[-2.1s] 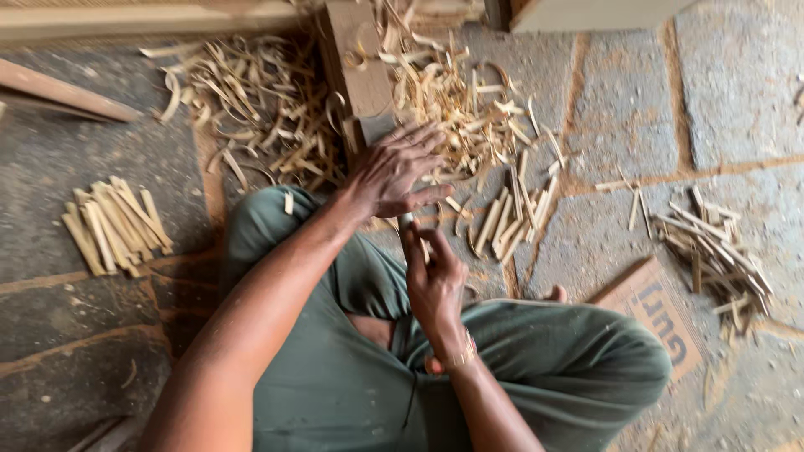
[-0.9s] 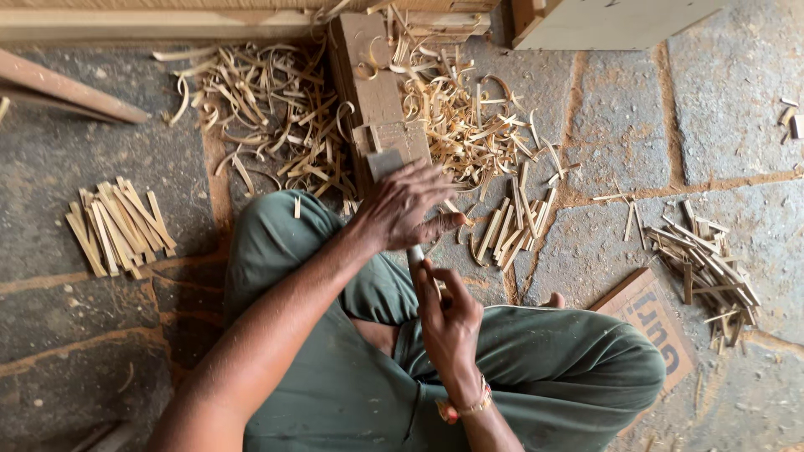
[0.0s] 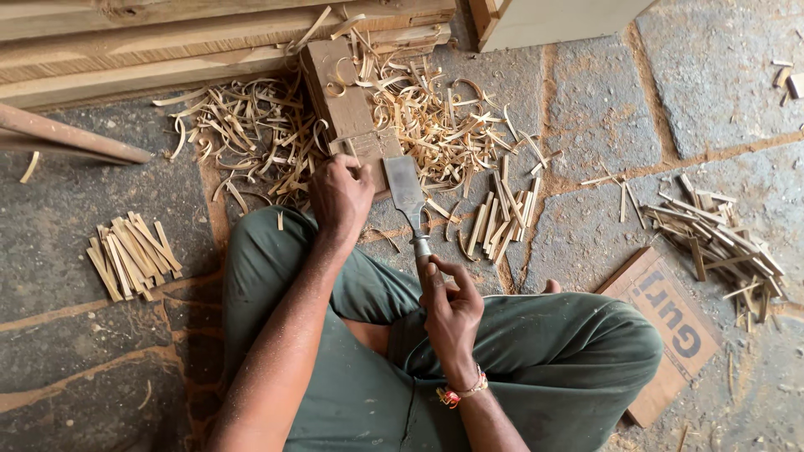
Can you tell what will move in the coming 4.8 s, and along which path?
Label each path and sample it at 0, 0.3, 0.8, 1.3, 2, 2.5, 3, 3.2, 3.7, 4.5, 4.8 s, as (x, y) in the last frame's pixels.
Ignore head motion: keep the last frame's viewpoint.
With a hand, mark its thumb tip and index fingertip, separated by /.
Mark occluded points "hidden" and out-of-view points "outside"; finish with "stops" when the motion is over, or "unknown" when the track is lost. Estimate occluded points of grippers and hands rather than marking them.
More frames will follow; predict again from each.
wide metal chisel: (417, 230) (416, 229) (417, 230) (416, 278) (412, 276) (411, 273) (404, 250) (395, 216) (424, 248) (408, 262) (395, 212)
left hand: (367, 165)/(358, 167) (359, 170)/(354, 173) (363, 159)/(353, 170) (452, 276)/(430, 262) (452, 269)/(416, 267) (454, 269)/(419, 264) (442, 245)/(444, 206) (439, 208)/(442, 164) (449, 253)/(444, 224) (449, 268)/(451, 217) (440, 203)/(443, 159)
right hand: (432, 269)/(429, 260) (429, 269)/(428, 260) (429, 270)/(429, 259) (439, 318)/(436, 302) (431, 315)/(431, 301) (430, 315)/(429, 303) (415, 282)/(417, 287) (408, 248)/(411, 249) (444, 288)/(442, 273) (420, 300)/(422, 304) (407, 245)/(410, 246)

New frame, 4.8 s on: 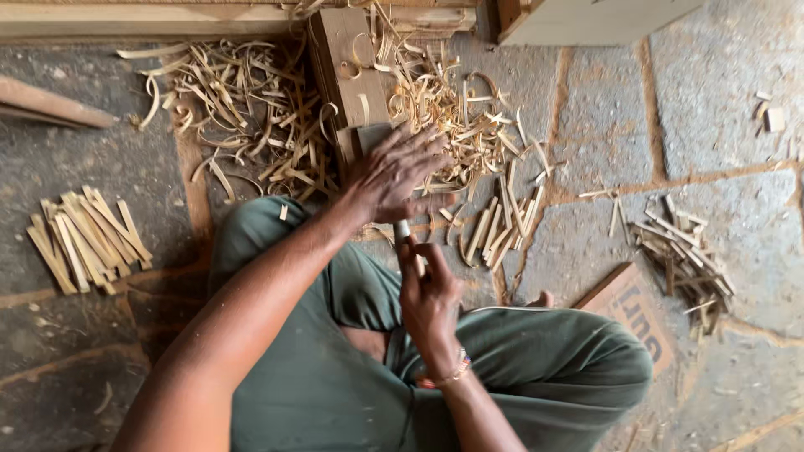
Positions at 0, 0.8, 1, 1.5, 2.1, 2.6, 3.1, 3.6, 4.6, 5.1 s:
wide metal chisel: (397, 211) (408, 215) (403, 216) (404, 216) (406, 218) (404, 220) (407, 221) (407, 221) (428, 281) (421, 284)
thin wooden strip: (366, 153) (358, 144) (371, 166) (393, 210) (355, 152) (354, 157) (364, 159) (360, 155) (373, 157) (373, 157)
left hand: (446, 206)/(448, 156) (358, 152)/(349, 151) (371, 181)/(362, 179) (392, 215)/(392, 199) (357, 146)/(353, 148) (354, 156)/(351, 157) (362, 154)/(359, 155) (357, 142)/(354, 144) (465, 293)/(440, 264) (467, 291)/(423, 279)
right hand: (410, 249)/(411, 250) (416, 255)/(416, 249) (410, 254)/(411, 247) (409, 253)/(411, 246) (413, 257)/(414, 251) (412, 261)/(413, 255) (416, 263)/(417, 255) (417, 261)/(416, 255) (446, 322)/(447, 302) (437, 324)/(438, 304)

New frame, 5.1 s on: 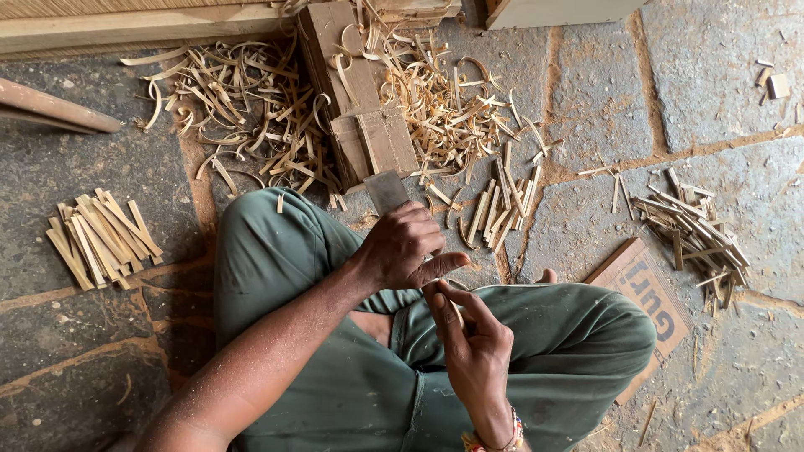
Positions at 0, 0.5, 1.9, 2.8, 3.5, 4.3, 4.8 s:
wide metal chisel: (421, 264) (415, 257) (404, 244) (430, 193) (366, 198) (384, 188) (384, 191)
thin wooden strip: (367, 144) (367, 144) (367, 144) (373, 139) (332, 176) (371, 218) (243, 201)
left hand: (466, 267)/(424, 260) (455, 253)/(444, 229) (444, 231)/(437, 224) (361, 140)/(353, 147) (337, 198)/(330, 192) (366, 227)/(365, 213) (237, 215)/(239, 190)
right hand: (439, 302)/(439, 283) (428, 294)/(428, 298) (425, 278)/(423, 274) (442, 228)/(440, 220) (392, 229)/(389, 221) (401, 224)/(401, 215) (395, 226)/(399, 219)

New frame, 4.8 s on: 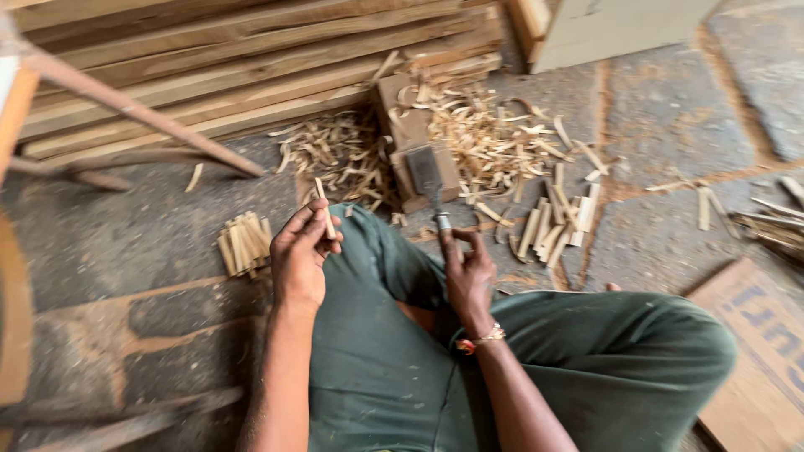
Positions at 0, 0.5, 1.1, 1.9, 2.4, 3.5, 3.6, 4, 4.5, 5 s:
wide metal chisel: (438, 210) (441, 209) (443, 212) (430, 213) (423, 213) (427, 212) (428, 211) (438, 218) (468, 211) (460, 214)
thin wooden strip: (324, 208) (270, 227) (234, 237) (261, 225) stops
thin wooden strip: hidden hidden hidden hidden (513, 234) (546, 244) (541, 246) (499, 228) (414, 173) (416, 177)
left hand: (319, 217)/(324, 203) (271, 227)/(267, 221) (232, 237)/(231, 230) (423, 208)/(426, 193) (500, 233)/(505, 232) (530, 257)/(546, 227) (528, 257)/(542, 229) (490, 229)/(494, 203) (416, 180)/(419, 175) (431, 200)/(420, 188)
right hand: (447, 239)/(454, 235) (454, 242)/(460, 231) (455, 243)/(462, 234) (424, 254)/(442, 240) (409, 253)/(431, 242) (413, 251)/(430, 245) (415, 251)/(430, 246) (431, 247)/(440, 252) (447, 247)/(470, 240) (443, 249)/(465, 240)

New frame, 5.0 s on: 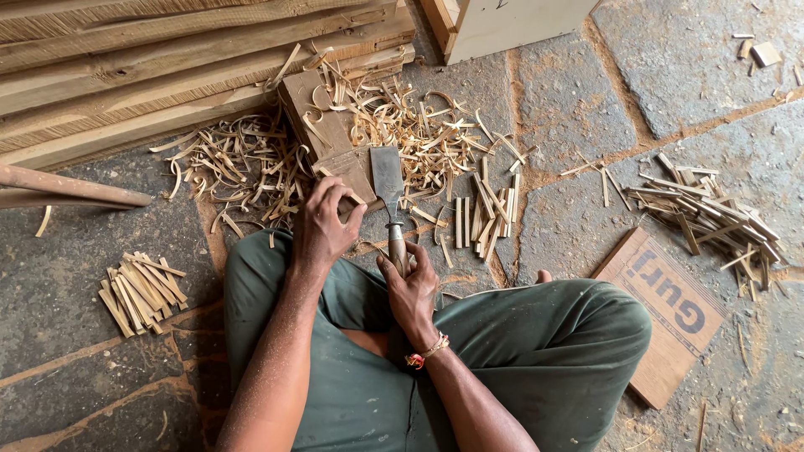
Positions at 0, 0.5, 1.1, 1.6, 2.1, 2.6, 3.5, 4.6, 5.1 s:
wide metal chisel: (393, 218) (393, 219) (394, 219) (416, 226) (404, 278) (405, 281) (385, 221) (404, 222) (407, 270)
left hand: (360, 207)/(347, 196) (355, 206)/(354, 200) (351, 207)/(351, 193) (415, 242)/(411, 213) (436, 268)/(406, 263) (440, 277)/(419, 263) (418, 198)/(418, 174) (345, 186)/(343, 188) (432, 261)/(414, 250)
right hand: (381, 258)/(401, 244) (381, 260)/(401, 245) (380, 260)/(401, 245) (429, 269)/(435, 249) (428, 318)/(430, 294) (425, 318)/(423, 303) (394, 253)/(394, 250) (415, 255)/(417, 247) (431, 309)/(431, 297)

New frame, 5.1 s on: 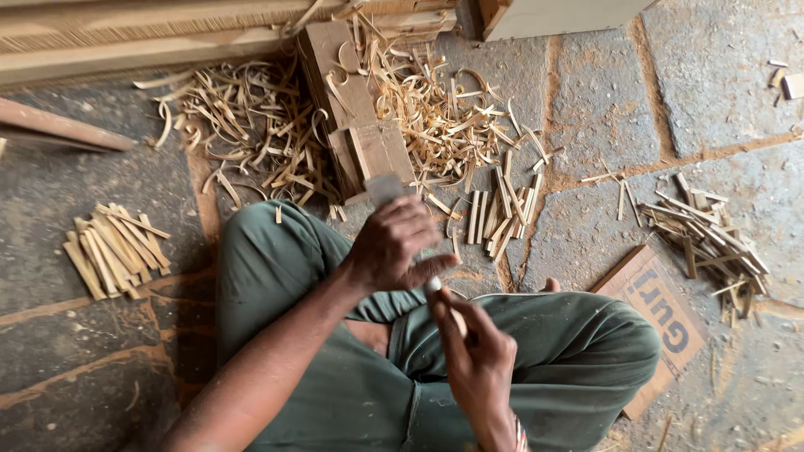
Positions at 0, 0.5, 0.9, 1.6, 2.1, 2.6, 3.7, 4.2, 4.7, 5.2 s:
wide metal chisel: (422, 266) (412, 275) (411, 274) (396, 214) (436, 267) (413, 272) (396, 205) (416, 204) (419, 208) (413, 272)
left hand: (454, 263)/(431, 244) (453, 263)/(411, 262) (452, 268)/(427, 253) (434, 190)/(438, 156) (472, 286)/(468, 245) (453, 277)/(434, 251) (395, 168)/(389, 154) (362, 153)/(350, 158) (357, 150)/(352, 157) (455, 285)/(414, 275)
right hand: (442, 310)/(443, 297) (433, 321)/(432, 305) (430, 320)/(428, 317) (407, 252)/(409, 255) (454, 310)/(452, 301) (430, 316)/(428, 308) (412, 235)/(412, 227) (427, 241)/(427, 232) (431, 248)/(431, 238) (431, 321)/(433, 302)

